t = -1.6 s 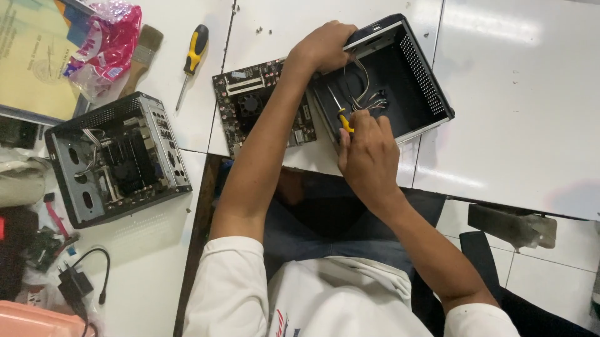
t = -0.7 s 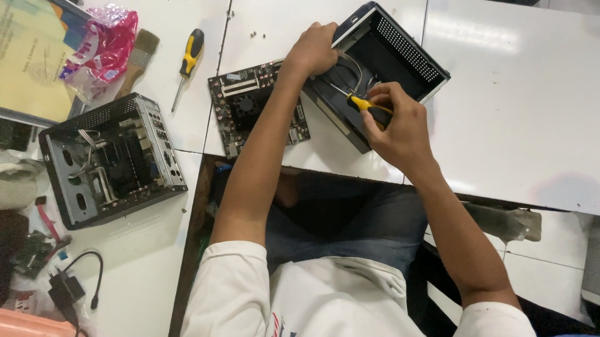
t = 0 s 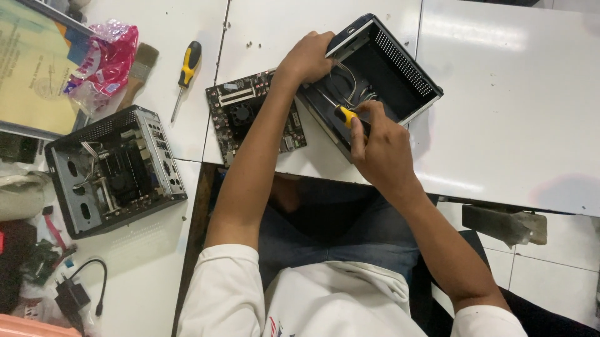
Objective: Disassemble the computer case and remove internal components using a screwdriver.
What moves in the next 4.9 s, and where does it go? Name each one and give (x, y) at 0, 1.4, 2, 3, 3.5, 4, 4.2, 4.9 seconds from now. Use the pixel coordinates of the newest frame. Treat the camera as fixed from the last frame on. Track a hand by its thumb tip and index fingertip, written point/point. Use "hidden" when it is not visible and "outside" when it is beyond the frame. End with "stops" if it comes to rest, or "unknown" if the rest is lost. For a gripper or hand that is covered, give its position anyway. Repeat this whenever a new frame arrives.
yellow and black screwdriver: (344, 115) (343, 117) (337, 117) (345, 116) (344, 115) (335, 124) (336, 124) (327, 123)
right hand: (355, 120)/(358, 114) (340, 125)/(354, 109) (344, 120)/(352, 111) (349, 132)/(354, 110) (347, 132)/(353, 109) (338, 146)/(343, 124) (343, 151)/(346, 134) (330, 149)/(335, 141)

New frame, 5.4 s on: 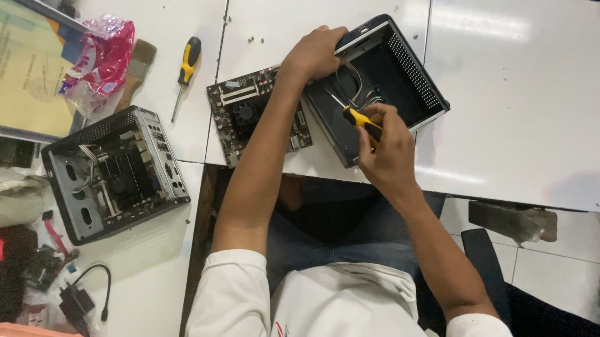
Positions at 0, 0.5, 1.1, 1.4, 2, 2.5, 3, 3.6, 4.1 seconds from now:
right hand: (357, 132)/(367, 112) (352, 126)/(367, 101) (357, 129)/(368, 110) (355, 128)/(362, 110) (359, 126)/(363, 120) (358, 132)/(364, 117) (344, 136)/(358, 117) (352, 139)/(360, 125) (346, 133)/(356, 121)

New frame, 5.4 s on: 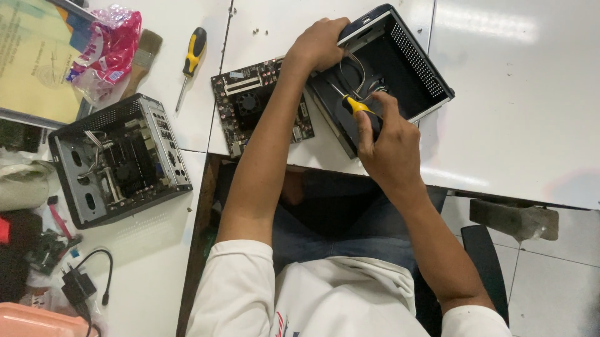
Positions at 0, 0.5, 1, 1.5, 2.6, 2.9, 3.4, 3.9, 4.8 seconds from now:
right hand: (360, 114)/(370, 98) (362, 113)/(367, 102) (366, 110)/(364, 104) (365, 114)/(368, 96) (359, 126)/(368, 97) (360, 123)/(371, 98) (352, 124)/(361, 103) (363, 114)/(377, 91) (369, 109)/(371, 100)

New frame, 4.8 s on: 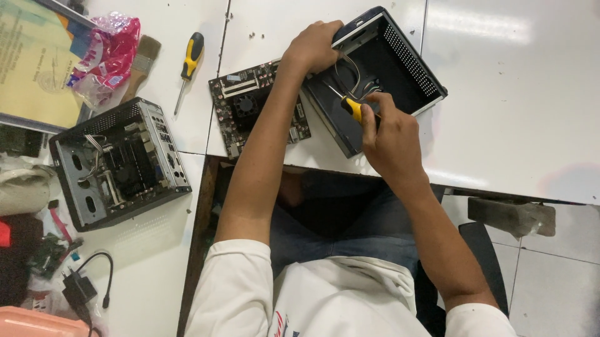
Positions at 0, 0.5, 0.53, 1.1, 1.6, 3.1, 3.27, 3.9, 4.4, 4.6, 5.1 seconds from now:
yellow and black screwdriver: (351, 106) (347, 103) (348, 103) (344, 109) (346, 112) (346, 114) (346, 112) (346, 114) (347, 110) (353, 120) (353, 120)
left hand: (340, 54)/(343, 27) (342, 54)/(343, 29) (341, 54)/(343, 28) (342, 54)/(344, 28) (341, 54)/(343, 27) (342, 53)/(344, 28) (342, 54)/(343, 28) (354, 39)/(342, 33) (353, 31)/(343, 28) (348, 23)/(344, 33) (343, 24)/(344, 28)
right hand: (363, 109)/(365, 100) (355, 113)/(360, 99) (356, 116)/(361, 99) (347, 123)/(352, 111) (356, 137)/(372, 127) (362, 137)/(373, 128) (360, 143)/(372, 119) (355, 138)/(365, 118) (361, 111)/(366, 99) (327, 79)/(336, 88) (325, 73)/(323, 78)

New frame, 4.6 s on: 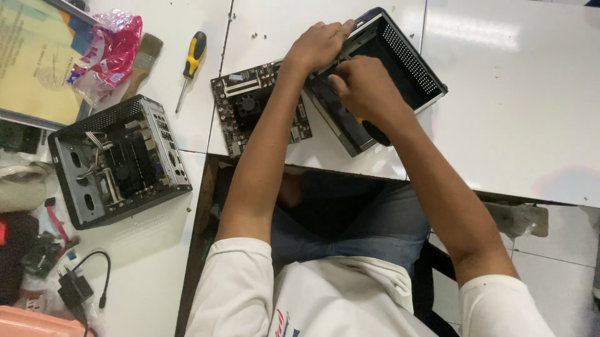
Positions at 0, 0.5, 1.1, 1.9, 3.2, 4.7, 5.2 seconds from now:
yellow and black screwdriver: (360, 120) (360, 120) (360, 120) (360, 120) (360, 120) (443, 25) (398, 60)
empty black computer case: (379, 79) (377, 80) (376, 84) (382, 86) (387, 85) (381, 88) (376, 97)
left hand: (350, 25)/(345, 35) (345, 26)/(345, 31) (354, 31)/(349, 37) (361, 38)/(349, 43) (356, 30)/(346, 48) (355, 33)/(349, 35) (377, 40)/(342, 56)
right hand: (328, 79)/(337, 89) (326, 74)/(324, 79) (322, 76)/(323, 77) (320, 76)/(320, 72) (419, 46)/(422, 43) (430, 50)/(444, 47) (386, 78)/(401, 71)

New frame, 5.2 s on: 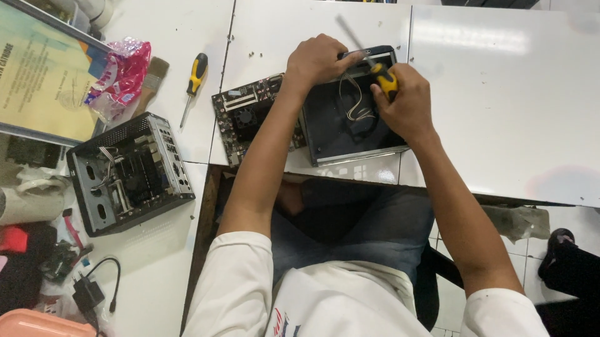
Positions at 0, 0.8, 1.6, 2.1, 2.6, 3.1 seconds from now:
yellow and black screwdriver: (380, 72) (375, 78) (343, 90) (308, 113) (545, 103) (520, 108)
empty black computer case: (357, 107) (354, 105) (337, 115) stops
motherboard with black fan: (257, 119) (257, 119) (256, 122) (238, 100) (454, 70) (471, 83)
left hand: (363, 54)/(332, 70) (365, 51)/(348, 60) (291, 162)/(279, 121) (275, 138)/(256, 122) (450, 117)/(457, 111) (467, 112)/(469, 117)
right hand: (373, 88)/(387, 81) (370, 88)/(385, 88) (340, 96)/(351, 101) (293, 131)/(303, 124) (479, 105)/(503, 116) (487, 112)/(499, 116)

